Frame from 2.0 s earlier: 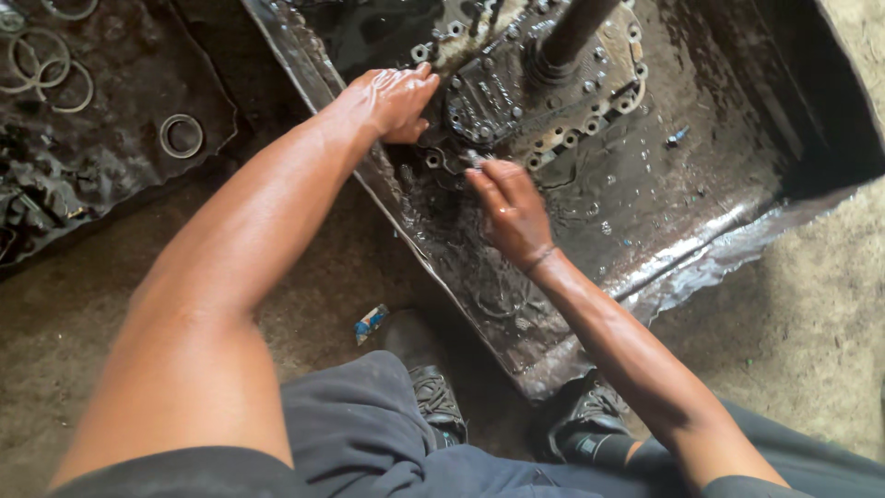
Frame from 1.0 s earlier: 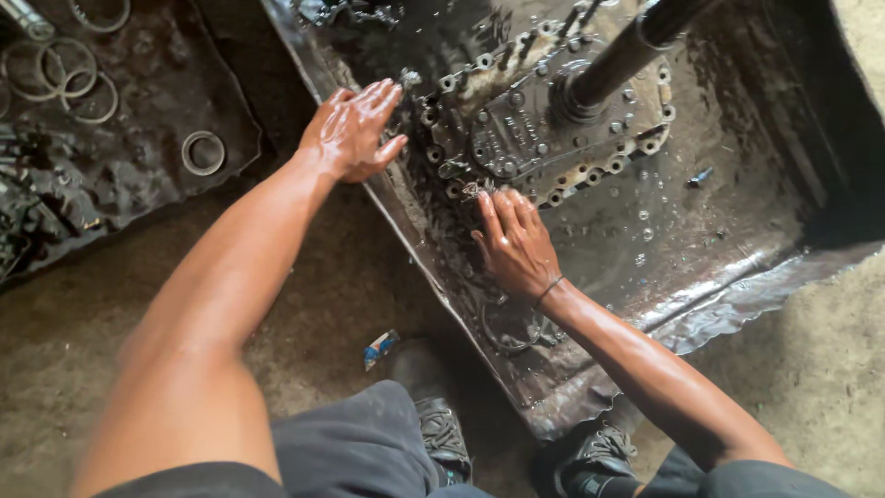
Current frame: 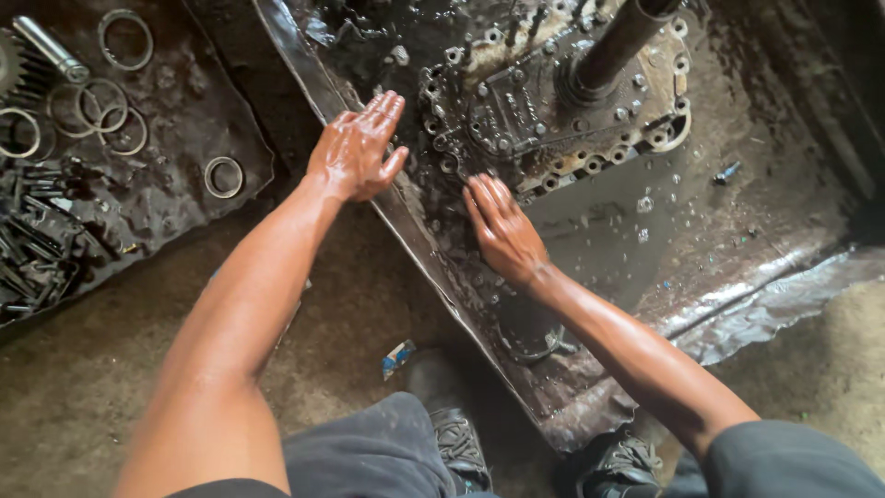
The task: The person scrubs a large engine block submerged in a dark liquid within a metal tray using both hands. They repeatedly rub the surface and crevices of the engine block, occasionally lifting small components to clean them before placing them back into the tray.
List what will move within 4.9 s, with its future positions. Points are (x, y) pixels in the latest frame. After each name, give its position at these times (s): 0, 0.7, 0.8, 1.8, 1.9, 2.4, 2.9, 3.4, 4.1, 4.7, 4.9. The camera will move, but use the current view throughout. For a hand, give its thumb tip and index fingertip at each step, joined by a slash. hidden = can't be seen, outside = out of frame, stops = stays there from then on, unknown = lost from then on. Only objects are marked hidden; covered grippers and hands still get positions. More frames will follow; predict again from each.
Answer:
small wire scrubber: (480, 176) (429, 83) (444, 134) (457, 162) (452, 157) (453, 165) (452, 163) (460, 181) (454, 162) (570, 202) (505, 215)
right hand: (485, 223)/(470, 185) (421, 137)/(420, 116) (446, 185)/(440, 167) (474, 201)/(458, 176) (460, 193)/(448, 168) (457, 196)/(464, 185) (465, 205)/(460, 177) (457, 210)/(460, 196) (456, 206)/(456, 184) (554, 239)/(572, 205) (520, 248)/(503, 214)

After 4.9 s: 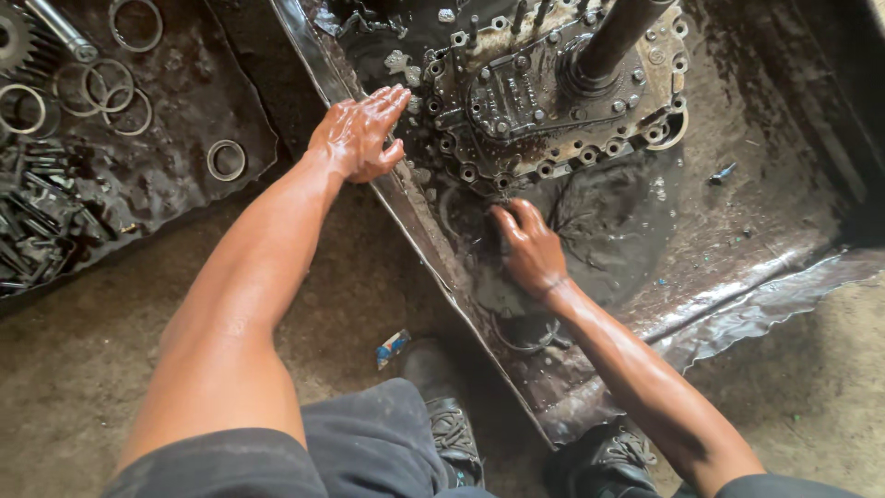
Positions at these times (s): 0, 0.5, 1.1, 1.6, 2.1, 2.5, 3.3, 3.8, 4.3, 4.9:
small wire scrubber: (498, 208) (474, 171) (465, 165) (467, 173) (468, 166) (477, 169) (474, 173) (473, 174) (478, 174) (484, 174)
right hand: (512, 241)/(495, 207) (479, 201)/(482, 185) (473, 198)/(469, 174) (479, 213)/(470, 182) (478, 198)/(472, 179) (482, 199)/(481, 183) (475, 209)/(479, 175) (471, 223)/(480, 177) (468, 226)/(481, 172) (490, 221)/(486, 169)

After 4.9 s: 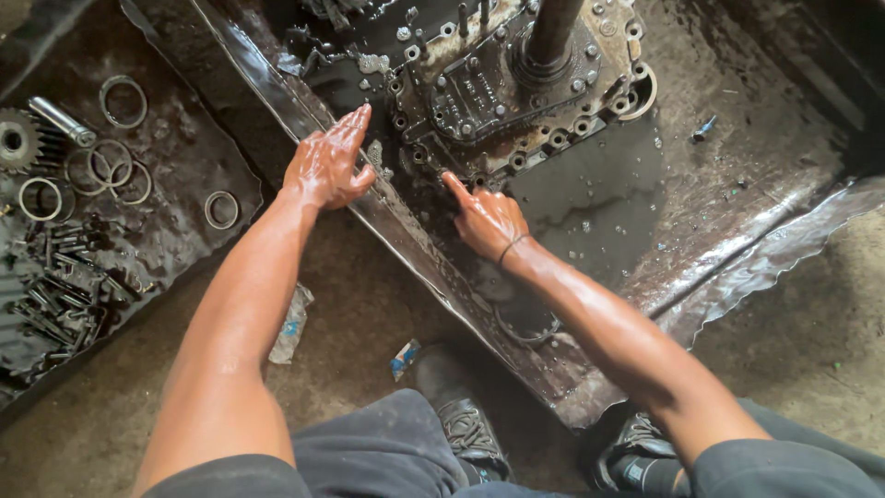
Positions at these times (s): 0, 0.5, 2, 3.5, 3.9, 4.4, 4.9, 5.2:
small wire scrubber: (447, 174) (442, 172) (460, 184) (434, 170) (456, 196) (455, 179) (449, 179) (452, 188)
right hand: (462, 219)/(448, 169) (462, 220)/(446, 165) (482, 231)/(461, 180) (461, 199)/(445, 180) (466, 218)/(469, 214) (466, 200)/(452, 174) (471, 207)/(450, 182) (458, 206)/(462, 198)

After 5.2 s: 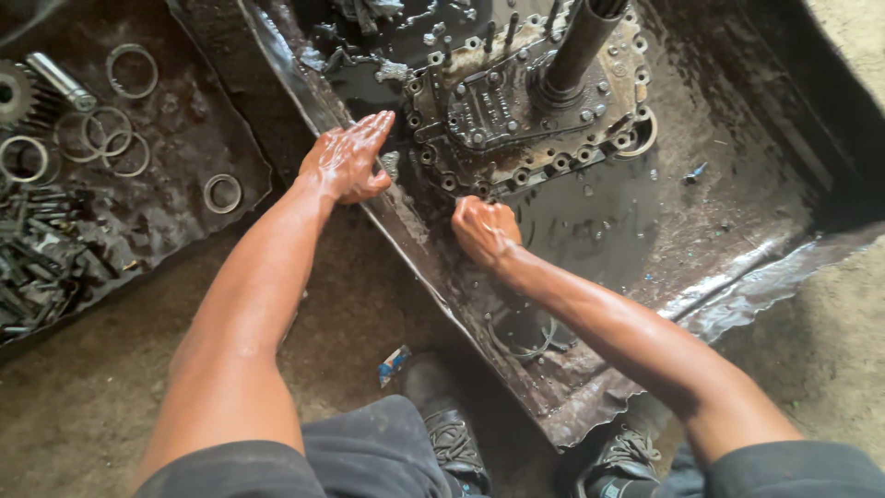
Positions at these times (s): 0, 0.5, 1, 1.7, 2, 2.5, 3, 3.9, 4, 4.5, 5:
small wire scrubber: (462, 201) (475, 216) (494, 229) (479, 185) (482, 187) (488, 203) (478, 197) (488, 187) (485, 187) stops
right hand: (466, 218)/(470, 211) (478, 234)/(491, 228) (505, 245)/(498, 224) (477, 199)/(491, 192) (480, 200)/(489, 186) (490, 202)/(499, 192) (486, 211)/(473, 197) (501, 210)/(479, 190) (496, 205)/(478, 186) (492, 205)/(491, 190) (490, 218)/(480, 196)

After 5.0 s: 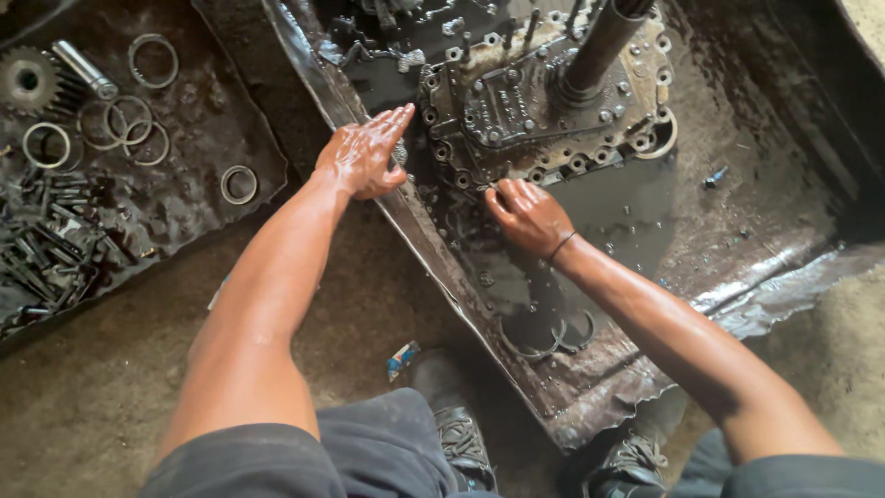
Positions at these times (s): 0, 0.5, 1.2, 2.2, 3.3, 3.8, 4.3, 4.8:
metal engine housing with upright shaft: (552, 97) (552, 97) (552, 97) (552, 97) (552, 97) (567, 106) (613, 125) (594, 123)
small wire scrubber: (495, 188) (504, 183) (538, 220) (617, 131) (613, 129) (531, 171) (610, 213) (655, 181)
left hand: (399, 171)/(407, 101) (398, 168)/(404, 99) (400, 171)/(409, 104) (418, 172)/(429, 108) (423, 162)/(416, 110) (494, 50)/(490, 51) (511, 125)/(490, 135) (532, 168)/(510, 175)
right hand: (504, 216)/(493, 193) (505, 196)/(510, 205) (551, 243)/(538, 215) (608, 155)/(609, 140) (619, 166)/(610, 145) (543, 195)/(544, 177) (602, 220)/(612, 207) (659, 188)/(660, 171)

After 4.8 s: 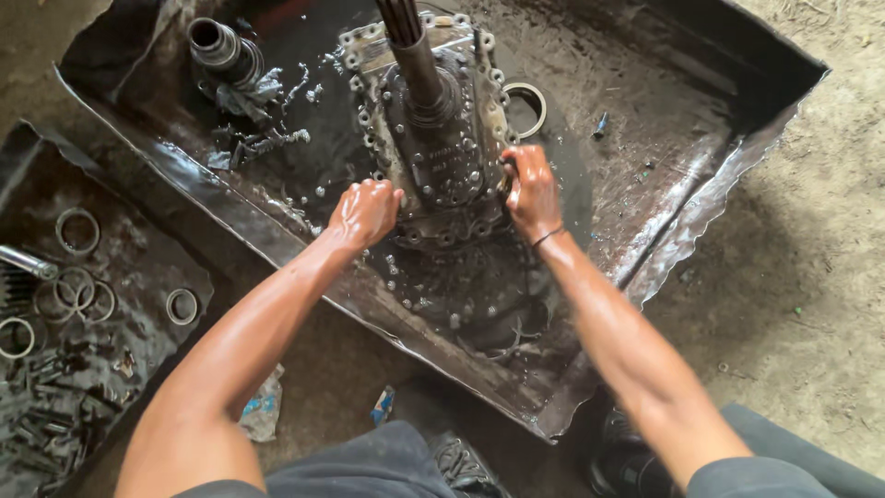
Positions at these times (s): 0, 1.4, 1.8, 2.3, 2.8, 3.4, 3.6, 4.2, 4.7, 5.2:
metal engine housing with upright shaft: (433, 133) (411, 126) stops
small wire scrubber: (507, 166) (462, 82) (466, 89) (466, 125) (465, 42) (470, 201) (472, 235) (454, 147) (457, 93) (458, 106)
left hand: (399, 193)/(383, 206) (385, 151)/(351, 116) (379, 155)/(356, 111) (376, 157)/(355, 112) (374, 155)/(357, 109) (376, 152)/(351, 103) (380, 153)/(360, 106) (388, 152)/(369, 110) (386, 152)/(369, 106) (387, 157)/(374, 112)
right hand: (515, 170)/(507, 155) (479, 122)/(478, 94) (481, 105)/(470, 102) (491, 132)/(477, 129) (473, 50)/(465, 42) (481, 214)/(470, 207) (492, 246)/(481, 238) (435, 182)/(463, 136) (461, 121)/(459, 95) (437, 136)/(463, 98)

